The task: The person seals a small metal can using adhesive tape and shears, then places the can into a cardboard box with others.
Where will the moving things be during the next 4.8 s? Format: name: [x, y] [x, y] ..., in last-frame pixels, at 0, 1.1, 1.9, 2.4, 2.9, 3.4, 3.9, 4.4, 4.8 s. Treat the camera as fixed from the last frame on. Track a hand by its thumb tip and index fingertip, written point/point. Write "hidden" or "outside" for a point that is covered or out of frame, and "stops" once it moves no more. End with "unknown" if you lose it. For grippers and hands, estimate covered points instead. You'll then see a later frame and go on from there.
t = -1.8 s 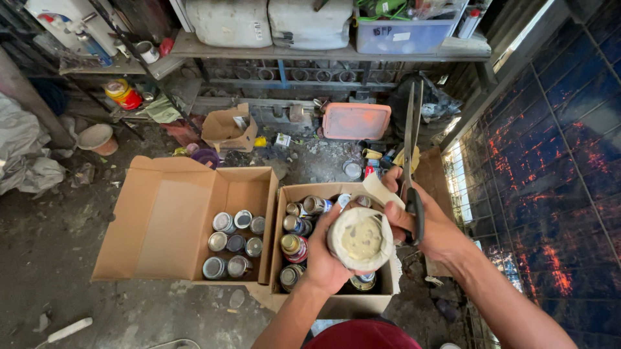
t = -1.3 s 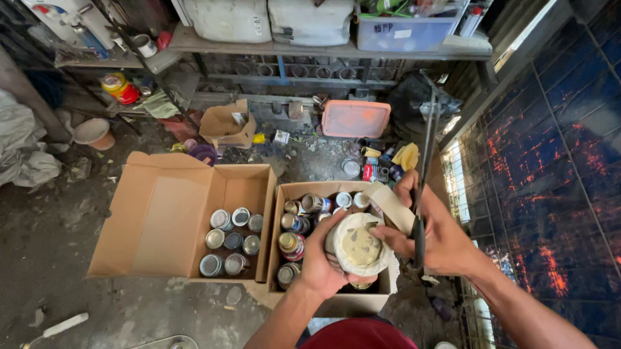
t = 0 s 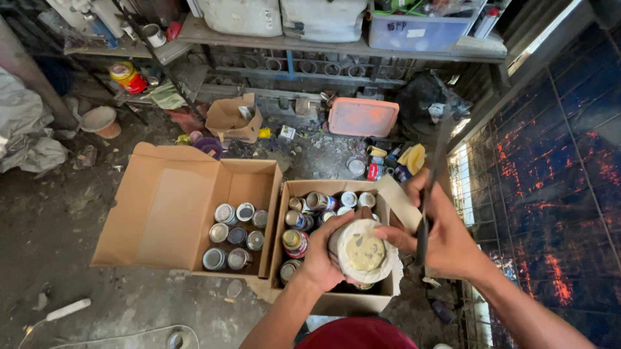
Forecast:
small can with cream-stained lid: [362, 250] [358, 243] [359, 261] [360, 263] [325, 250] [351, 228] [333, 206] [345, 210] [345, 210]
black-handled shears: [427, 199] [406, 189] [385, 233] [364, 231] [414, 220] [442, 262] [415, 214] [414, 218] [364, 215]
roll of masking tape: [399, 203] [382, 200] [358, 200] [361, 198] [391, 210] [427, 257] [401, 219] [401, 221] [347, 219]
left hand: [344, 215]/[369, 225] [341, 213]/[365, 222] [340, 226]/[365, 234] [341, 231]/[365, 251] [279, 246]/[325, 232] [361, 239]/[353, 214] [343, 214]/[328, 195] [341, 207]/[326, 193] [217, 245]/[205, 221]
right hand: [380, 234]/[415, 207] [372, 224]/[391, 198] [367, 247]/[372, 211] [361, 250]/[368, 221] [381, 224]/[406, 213] [419, 256]/[435, 259] [396, 220]/[407, 218] [392, 224]/[405, 221] [347, 230]/[353, 215]

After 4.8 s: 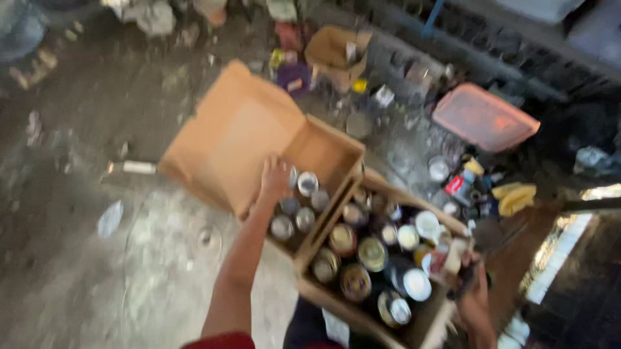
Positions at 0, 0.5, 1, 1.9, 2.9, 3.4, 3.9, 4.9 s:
small white can with blue stripes: [288, 177] [286, 166] [296, 204] [401, 347] outside outside outside outside
black-handled shears: [475, 269] [433, 257] [430, 251] [443, 328] [442, 322] [461, 293] [478, 303] outside
roll of masking tape: [450, 260] [413, 244] [399, 228] [467, 297] [480, 312] [509, 302] [496, 316] outside
left hand: [291, 193]/[289, 164] [299, 179]/[295, 154] [294, 183]/[310, 166] [405, 292]/[393, 218] [412, 305]/[394, 226] [401, 307]/[395, 229] [386, 331]/[407, 255] [365, 330]/[411, 266]
right hand: [444, 271]/[461, 261] [403, 251]/[410, 243] [391, 250]/[402, 233] outside/[453, 318] outside/[479, 327] [465, 345]/[502, 313] outside/[515, 343] outside

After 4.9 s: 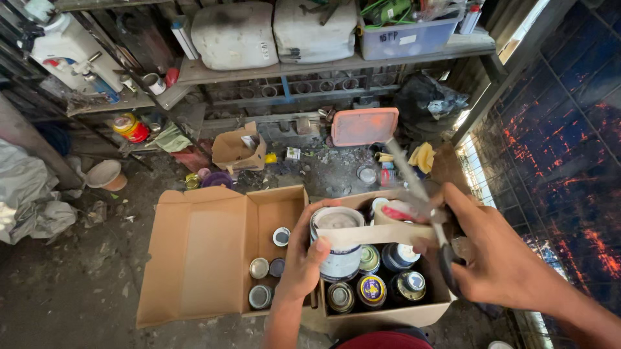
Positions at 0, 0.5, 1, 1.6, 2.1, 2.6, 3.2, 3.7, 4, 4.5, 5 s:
small white can with blue stripes: [337, 242] [342, 240] [338, 240] [331, 228] [349, 250] [355, 231] [352, 232] [354, 238] [343, 229] [348, 223] [345, 218]
black-handled shears: [433, 213] [403, 220] [417, 217] [417, 234] [397, 214] [401, 206] [402, 215] [407, 214] [423, 224] [443, 287] [468, 305]
roll of masking tape: [400, 215] [420, 202] [404, 208] [432, 212] [405, 201] [422, 195] [424, 199] [419, 203] [422, 215] [459, 237] [475, 243]
left hand: [325, 243]/[338, 207] [355, 278]/[348, 206] [336, 268]/[349, 218] [331, 248]/[339, 204] [348, 286]/[365, 219] [361, 264]/[354, 200] [360, 260]/[362, 211] [355, 265]/[364, 219] [348, 249]/[354, 212] [361, 242]/[354, 213] [370, 231]/[347, 206]
right hand: [420, 249]/[428, 218] [429, 251]/[426, 212] [418, 250]/[423, 218] [442, 268]/[438, 226] [420, 248]/[417, 210] [426, 246]/[423, 204] [428, 252]/[429, 212] [435, 254]/[429, 212] [449, 267]/[440, 219] [476, 313]/[466, 267] [501, 323]/[487, 278]

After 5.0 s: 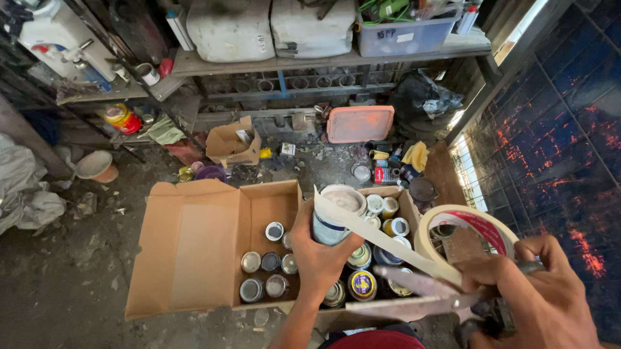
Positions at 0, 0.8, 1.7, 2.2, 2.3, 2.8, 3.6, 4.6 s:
small white can with blue stripes: [338, 214] [365, 239] [352, 239] [363, 243] [363, 244] [365, 252] [358, 255] [370, 229]
black-handled shears: [456, 302] [432, 213] [445, 224] [432, 222] [442, 218] [428, 230] [431, 225] [431, 214]
roll of masking tape: [465, 242] [437, 197] [417, 226] [438, 208] [430, 222] [448, 212] [439, 208] [455, 203]
left hand: [362, 228]/[340, 203] [372, 274]/[372, 221] [353, 272]/[365, 217] [349, 265]/[375, 224] [358, 271]/[373, 217] [366, 283]/[381, 231] [354, 292]/[370, 227] [396, 262]/[380, 203]
right hand: [488, 321]/[475, 277] [456, 253]/[452, 209] [447, 260]/[446, 217] [455, 260]/[449, 214] [459, 263]/[450, 214] [457, 270]/[447, 224] [459, 268]/[449, 222] [452, 251]/[451, 209]

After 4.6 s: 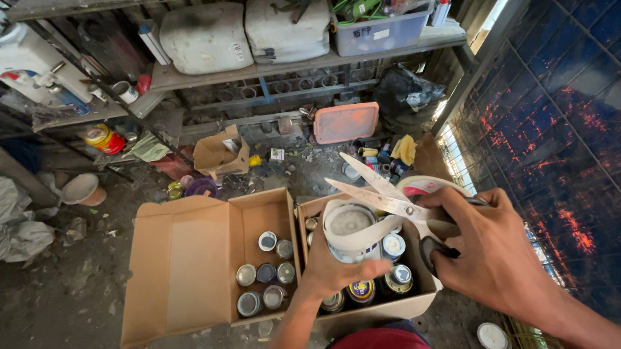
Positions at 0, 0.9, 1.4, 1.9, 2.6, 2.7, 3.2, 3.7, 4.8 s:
small white can with blue stripes: [351, 232] [339, 234] [332, 218] [341, 230] [348, 232] [349, 230] [345, 214] [343, 205] [430, 145]
black-handled shears: [409, 210] [405, 207] [429, 256] [426, 215] [412, 217] [407, 222] [408, 215] [416, 205] [487, 185]
roll of masking tape: [431, 198] [410, 195] [437, 211] [426, 195] [425, 196] [421, 196] [424, 194] [409, 196] [460, 204]
left hand: [379, 262]/[360, 204] [350, 262]/[345, 204] [346, 243]/[333, 196] [347, 250]/[347, 204] [352, 252]/[351, 197] [365, 270]/[354, 198] [370, 235]/[333, 173] [374, 227]/[352, 185] [445, 184]/[441, 109]
right hand: [433, 245]/[428, 205] [429, 248]/[421, 205] [440, 273]/[440, 236] [439, 250]/[439, 209] [437, 256]/[425, 210] [435, 256]/[421, 211] [429, 250]/[423, 204] [418, 239]/[426, 197] [519, 234]/[477, 157]

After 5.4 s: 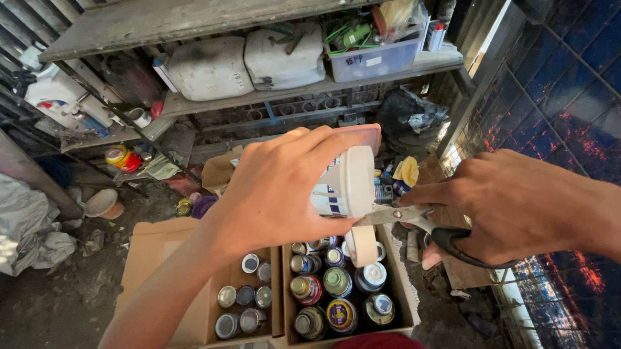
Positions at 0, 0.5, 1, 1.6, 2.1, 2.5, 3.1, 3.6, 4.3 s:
small white can with blue stripes: [342, 183] [338, 164] [348, 153] [281, 173] [345, 218] [346, 219] [341, 221] [341, 228] [342, 220]
black-handled shears: [399, 214] [430, 210] [401, 216] [447, 194] [446, 211] [433, 185] [431, 179] [419, 188] [412, 171]
roll of masking tape: [362, 244] [351, 224] [358, 207] [399, 180] [381, 181] [371, 179] [366, 184] [363, 192] [356, 184]
left hand: [352, 220]/[361, 139] [354, 199]/[352, 119] [365, 184]/[346, 113] [318, 202]/[294, 151] [374, 267]/[349, 188] [373, 270]/[350, 187] [375, 259]/[339, 184] [375, 264]/[341, 192] [371, 256]/[340, 191]
right hand: [420, 262]/[409, 219] [452, 258]/[425, 197] [353, 224]/[388, 218] [405, 187]/[431, 196] [376, 240]/[420, 207] [377, 236]/[409, 193] [381, 213]/[404, 193] [373, 221]/[401, 195] [376, 185]/[397, 184]

